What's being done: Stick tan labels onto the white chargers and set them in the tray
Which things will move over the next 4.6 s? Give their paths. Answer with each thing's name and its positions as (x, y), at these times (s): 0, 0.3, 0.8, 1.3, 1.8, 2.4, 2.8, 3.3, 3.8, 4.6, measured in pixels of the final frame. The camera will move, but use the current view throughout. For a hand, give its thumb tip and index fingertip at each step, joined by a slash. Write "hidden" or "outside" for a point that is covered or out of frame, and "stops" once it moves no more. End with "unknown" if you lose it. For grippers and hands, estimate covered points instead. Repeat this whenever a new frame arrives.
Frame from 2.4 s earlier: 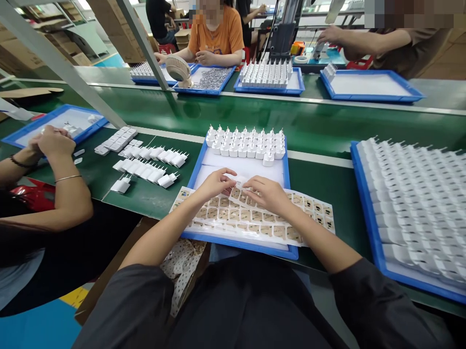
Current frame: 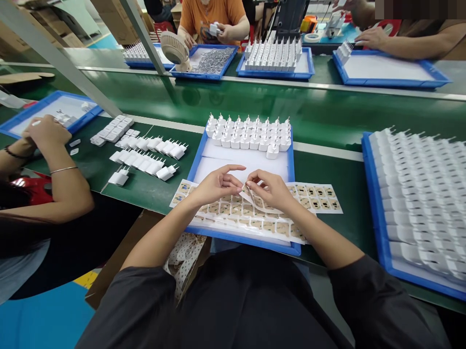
white charger: (272, 151) (272, 151) (272, 151) (272, 151) (272, 151) (272, 151) (272, 151) (271, 151) (271, 151) (259, 180)
tan label: (247, 187) (246, 182) (246, 186) (253, 179) (250, 181) (247, 180) (253, 181) (267, 184) (267, 182) (271, 181)
left hand: (243, 191)/(244, 169) (242, 186)/(241, 168) (244, 187)/(240, 170) (227, 183)/(228, 171) (247, 183)/(253, 182) (250, 191)/(250, 188) (251, 184)/(250, 186) (275, 160)/(282, 143) (263, 156)/(268, 150) (258, 187)/(265, 174)
right hand: (248, 182)/(248, 184) (248, 185)/(248, 179) (246, 189)/(245, 190) (260, 177)/(259, 181) (254, 187)/(251, 182) (257, 188)/(246, 184) (260, 187)/(255, 186) (272, 186)/(272, 188) (272, 184)/(270, 185) (275, 186)/(276, 185)

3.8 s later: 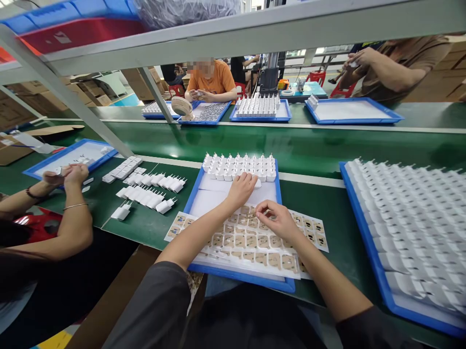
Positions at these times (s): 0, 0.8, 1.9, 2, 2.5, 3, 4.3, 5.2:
white charger: (257, 182) (244, 210) (248, 217) (248, 217) (248, 216) (249, 217) (250, 220) (247, 216)
left hand: (251, 187)/(255, 181) (245, 216)/(250, 204) (248, 220)/(255, 207) (248, 220)/(255, 207) (246, 219)/(254, 207) (245, 218)/(254, 208) (254, 221)/(257, 210) (250, 217)/(253, 207)

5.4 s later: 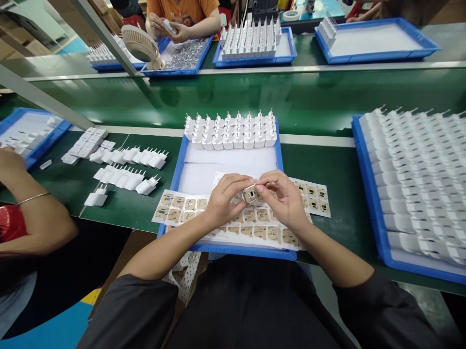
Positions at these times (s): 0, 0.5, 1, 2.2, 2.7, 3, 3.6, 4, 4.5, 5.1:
white charger: (248, 194) (231, 171) (216, 161) (142, 192) (149, 192) stops
white sheet of tan labels: (277, 192) (277, 192) (277, 192) (277, 192) (277, 192) (280, 191) (289, 195) (287, 198) (273, 194) (273, 194)
tan label: (250, 194) (226, 262) hidden hidden hidden hidden hidden hidden hidden hidden
left hand: (249, 195)/(256, 184) (238, 179)/(234, 162) (224, 165)/(215, 153) (147, 190)/(147, 188) (220, 192)/(217, 187) (222, 190)/(224, 184) (241, 186)/(238, 176) (234, 181)/(232, 173) (205, 158)/(199, 135) (191, 152)/(190, 143)
right hand: (259, 187)/(257, 185) (230, 257)/(223, 261) (181, 266)/(178, 261) (260, 271)/(241, 265) (255, 228)/(243, 224) (241, 193)/(231, 187) (246, 188)/(241, 186) (247, 189)/(244, 189) (241, 193)/(242, 195) (242, 194)/(242, 196)

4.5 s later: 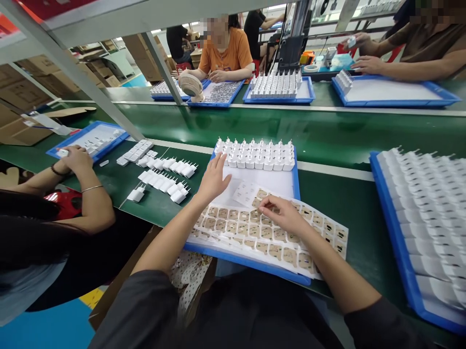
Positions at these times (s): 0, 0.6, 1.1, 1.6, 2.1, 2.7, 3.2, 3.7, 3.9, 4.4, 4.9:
white charger: (224, 160) (219, 161) (221, 164) (264, 198) (264, 202) stops
tan label: (257, 204) (257, 203) (258, 203) (271, 204) stops
left hand: (230, 173)/(228, 155) (217, 167)/(217, 160) (222, 170)/(219, 163) (264, 204)/(263, 191) (265, 209)/(265, 197) stops
right hand: (259, 208)/(260, 210) (260, 209)/(260, 211) (261, 207)/(261, 209) (277, 199)/(277, 200) (278, 197)/(278, 198) (277, 197)/(277, 198) (276, 198)/(278, 198) stops

